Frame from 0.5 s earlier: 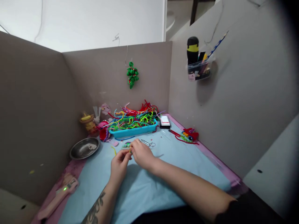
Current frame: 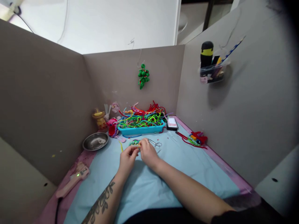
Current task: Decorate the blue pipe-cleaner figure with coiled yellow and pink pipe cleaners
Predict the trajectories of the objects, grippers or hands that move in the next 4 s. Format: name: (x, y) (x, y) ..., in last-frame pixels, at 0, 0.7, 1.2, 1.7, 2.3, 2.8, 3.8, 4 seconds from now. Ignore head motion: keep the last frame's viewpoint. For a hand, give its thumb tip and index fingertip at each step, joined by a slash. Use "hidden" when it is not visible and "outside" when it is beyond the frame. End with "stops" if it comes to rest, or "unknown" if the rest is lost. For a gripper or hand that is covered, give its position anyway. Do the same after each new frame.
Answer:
left hand: (138, 149)/(140, 148) (138, 151)/(139, 150) (138, 151)/(138, 151) (139, 151)/(139, 152) (133, 147)/(133, 146) (135, 147)/(134, 146) (138, 150)/(138, 149) (138, 150)/(138, 150)
right hand: (142, 147)/(139, 146) (141, 147)/(137, 148) (139, 148)/(139, 150) (140, 149)/(141, 150) (138, 152)/(137, 149) (141, 148)/(139, 149) stops

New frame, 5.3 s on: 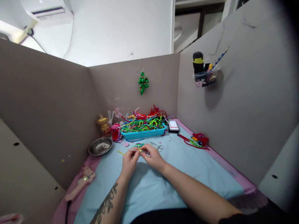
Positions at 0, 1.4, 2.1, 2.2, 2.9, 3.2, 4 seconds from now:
right hand: (142, 153)/(140, 151) (144, 152)/(143, 153) (141, 152)/(139, 153) (142, 151)/(140, 153) (144, 151)/(144, 151) (146, 152)/(146, 153) (142, 153)/(138, 152)

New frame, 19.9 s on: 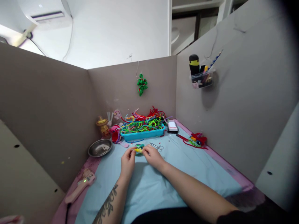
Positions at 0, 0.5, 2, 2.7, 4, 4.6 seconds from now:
thin pale winding rod: (135, 150) (135, 149) (134, 149) (135, 150) (142, 151) (140, 150)

